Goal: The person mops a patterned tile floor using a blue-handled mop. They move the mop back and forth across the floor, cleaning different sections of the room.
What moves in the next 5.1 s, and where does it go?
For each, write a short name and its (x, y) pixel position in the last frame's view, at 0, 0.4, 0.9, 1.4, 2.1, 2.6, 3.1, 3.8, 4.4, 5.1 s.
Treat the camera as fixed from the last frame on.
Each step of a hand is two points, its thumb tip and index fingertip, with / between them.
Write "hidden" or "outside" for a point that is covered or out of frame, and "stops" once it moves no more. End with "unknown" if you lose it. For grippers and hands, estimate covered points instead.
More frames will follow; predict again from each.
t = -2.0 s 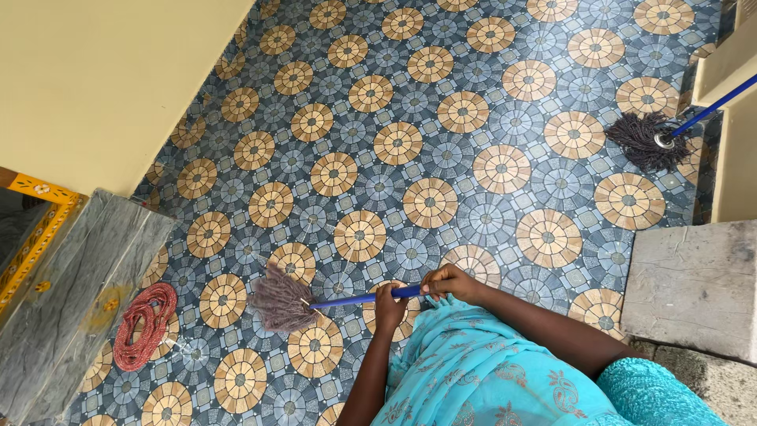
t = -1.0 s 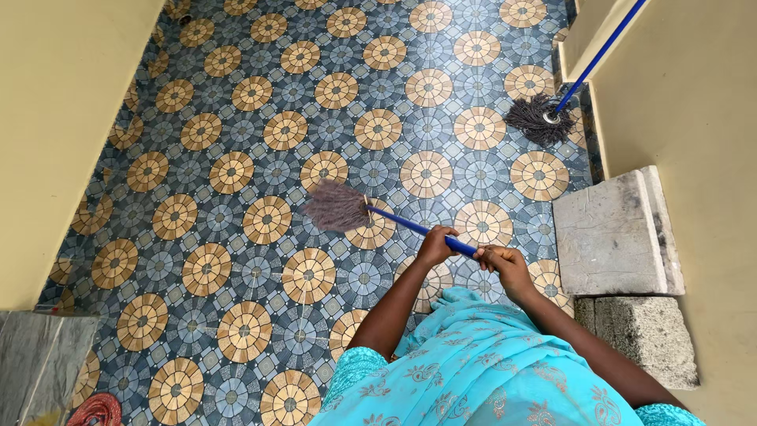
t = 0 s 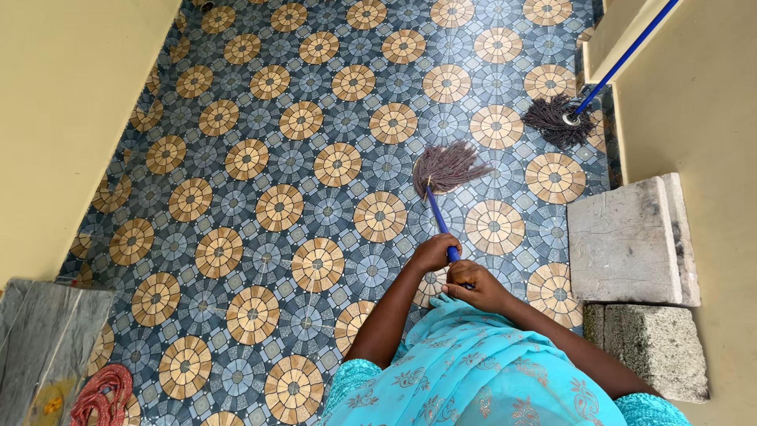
blue-handled mop with mauve strings: (433, 202) (335, 246) (294, 314) (357, 256) (502, 186) (472, 196) (357, 215) (298, 294) (411, 204) (504, 189)
left hand: (453, 256)/(458, 251) (403, 280)/(397, 272) (383, 301)/(373, 285) (442, 268)/(433, 244) (518, 244)/(523, 237) (466, 241)/(474, 235) (385, 257)/(388, 246) (381, 284)/(368, 269) (476, 238)/(469, 220) (508, 236)/(513, 226)
right hand: (444, 290)/(458, 295) (412, 294)/(429, 302) (402, 279)/(420, 292) (473, 249)/(487, 268) (498, 262)/(512, 270) (450, 269)/(453, 262) (395, 289)/(389, 285) (418, 276)/(413, 269) (512, 252)/(505, 244) (481, 259)/(492, 252)

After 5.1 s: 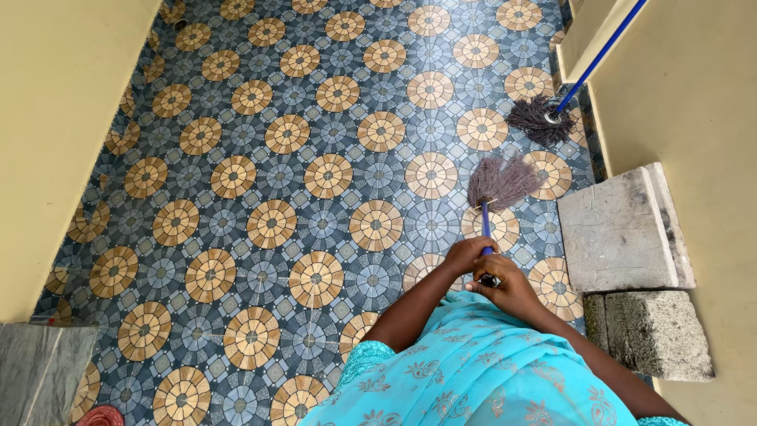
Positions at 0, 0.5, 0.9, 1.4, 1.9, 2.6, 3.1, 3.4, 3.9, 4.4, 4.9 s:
blue-handled mop with mauve strings: (485, 213) (406, 237) (302, 289) (271, 348) (335, 263) (464, 190) (458, 206) (400, 211) (304, 271) (278, 335) (338, 250)
left hand: (492, 258)/(496, 248) (430, 274)/(432, 262) (364, 298)/(359, 285) (351, 318)/(337, 303) (412, 266)/(406, 251) (480, 244)/(487, 234) (460, 256)/(467, 248) (422, 257)/(425, 248) (366, 283)/(360, 273) (366, 304)/(353, 290) (417, 260)/(406, 241)
right hand: (468, 288)/(478, 280) (424, 316)/(432, 304) (391, 317)/(390, 311) (383, 303)/(376, 297) (456, 269)/(451, 258) (471, 277)/(475, 269) (442, 291)/(451, 285) (415, 296)/(424, 289) (389, 302)/(380, 289) (394, 292)/(384, 283) (447, 262)/(440, 252)

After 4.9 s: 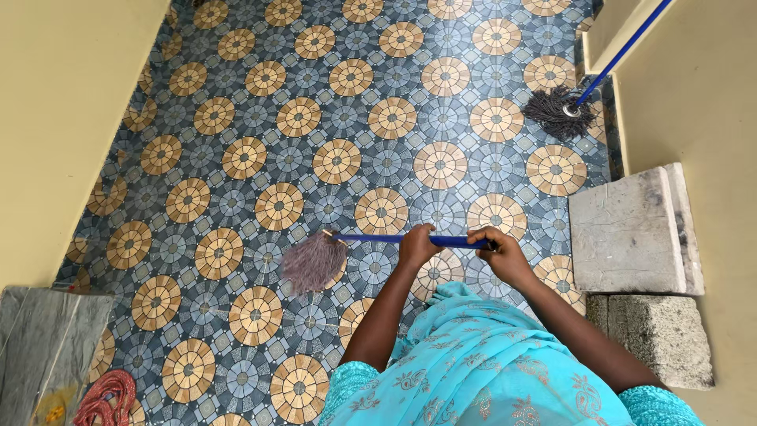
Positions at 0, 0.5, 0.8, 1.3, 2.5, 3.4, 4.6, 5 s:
blue-handled mop with mauve strings: (364, 238) (450, 185) (471, 190) (422, 206) (324, 303) (484, 215) (359, 321) (325, 410)
left hand: (444, 250)/(433, 230) (495, 241)/(500, 231) (490, 247)/(497, 239) (441, 250)/(447, 239) (412, 297)/(396, 287) (501, 276)/(502, 267) (423, 325)/(415, 314) (407, 354)/(392, 342)
right hand: (477, 255)/(470, 244) (511, 271)/(513, 254) (484, 279)/(488, 260) (441, 285)/(438, 272) (439, 302)/(434, 298) (488, 317)/(486, 308) (458, 344)/(442, 341) (439, 339)/(428, 341)

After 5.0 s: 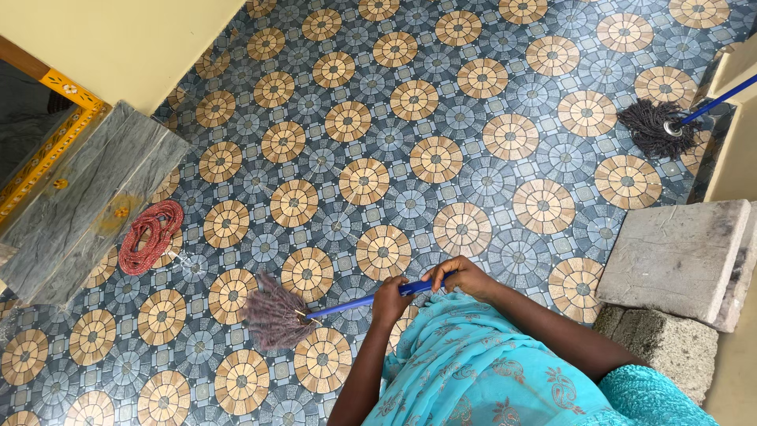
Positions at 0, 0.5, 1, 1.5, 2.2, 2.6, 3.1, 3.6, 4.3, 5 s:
blue-handled mop with mauve strings: (329, 311) (367, 277) (429, 182) (521, 147) (525, 156) (480, 142) (383, 149) (328, 224) (367, 185) (539, 127)
left hand: (416, 297)/(406, 281) (455, 273)/(438, 246) (495, 229)/(491, 210) (524, 215)/(532, 204) (500, 203)/(510, 198) (474, 194)/(477, 186) (433, 191)/(430, 186) (415, 221)/(411, 216) (458, 200)/(453, 181) (563, 207)/(574, 194)
right hand: (448, 291)/(438, 289) (477, 258)/(476, 261) (513, 243)/(511, 232) (503, 240)/(504, 231) (460, 216)/(472, 216) (436, 212)/(441, 206) (439, 211)/(434, 201) (440, 219)/(433, 205) (484, 193)/(478, 178) (562, 229)/(576, 208)

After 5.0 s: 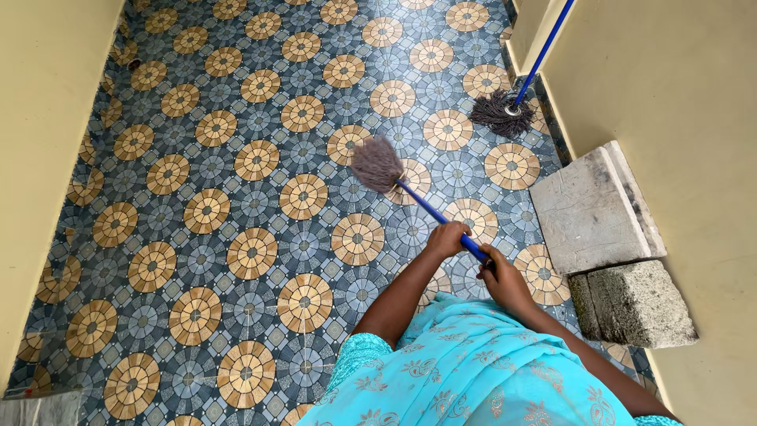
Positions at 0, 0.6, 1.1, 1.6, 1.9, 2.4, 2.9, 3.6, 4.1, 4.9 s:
blue-handled mop with mauve strings: (415, 196) (458, 218) (351, 258) (277, 348) (279, 365) (308, 294) (402, 208) (431, 214) (321, 234) (277, 343)
left hand: (469, 248)/(470, 234) (448, 261)/(456, 252) (383, 288)/(382, 276) (359, 320)/(346, 309) (350, 332)/(339, 315) (383, 288)/(373, 271) (453, 254)/(456, 242) (437, 261)/(441, 255) (370, 275)/(370, 269) (366, 309)/(354, 297)
right hand: (484, 271)/(482, 248) (437, 282)/(434, 265) (393, 313)/(381, 301) (368, 329)/(358, 319) (375, 329)/(363, 321) (408, 290)/(401, 283) (464, 277)/(467, 261) (418, 292)/(422, 281) (383, 311)/(376, 302) (398, 293)/(384, 289)

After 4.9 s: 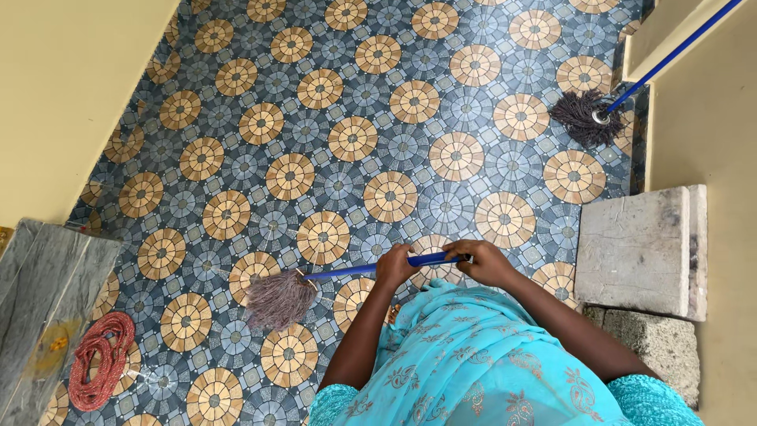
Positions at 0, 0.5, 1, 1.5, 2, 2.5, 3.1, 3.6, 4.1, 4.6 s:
blue-handled mop with mauve strings: (334, 273) (399, 207) (507, 177) (493, 185) (423, 201) (347, 279) (335, 277) (410, 171) (538, 158) (551, 189)
left hand: (420, 269)/(411, 254) (479, 247)/(476, 230) (527, 241)/(534, 233) (482, 239)/(491, 234) (453, 238)/(454, 223) (416, 257)/(405, 250) (404, 258)/(393, 239) (467, 212)/(471, 195) (537, 224)/(550, 213) (538, 233)/(544, 224)
right hand: (460, 266)/(447, 258) (518, 261)/(512, 248) (525, 271)/(528, 261) (469, 272)/(470, 261) (467, 262)/(460, 249) (445, 247)/(431, 230) (443, 235)/(435, 225) (499, 235)/(503, 217) (525, 256)/(536, 240) (519, 247)/(527, 234)

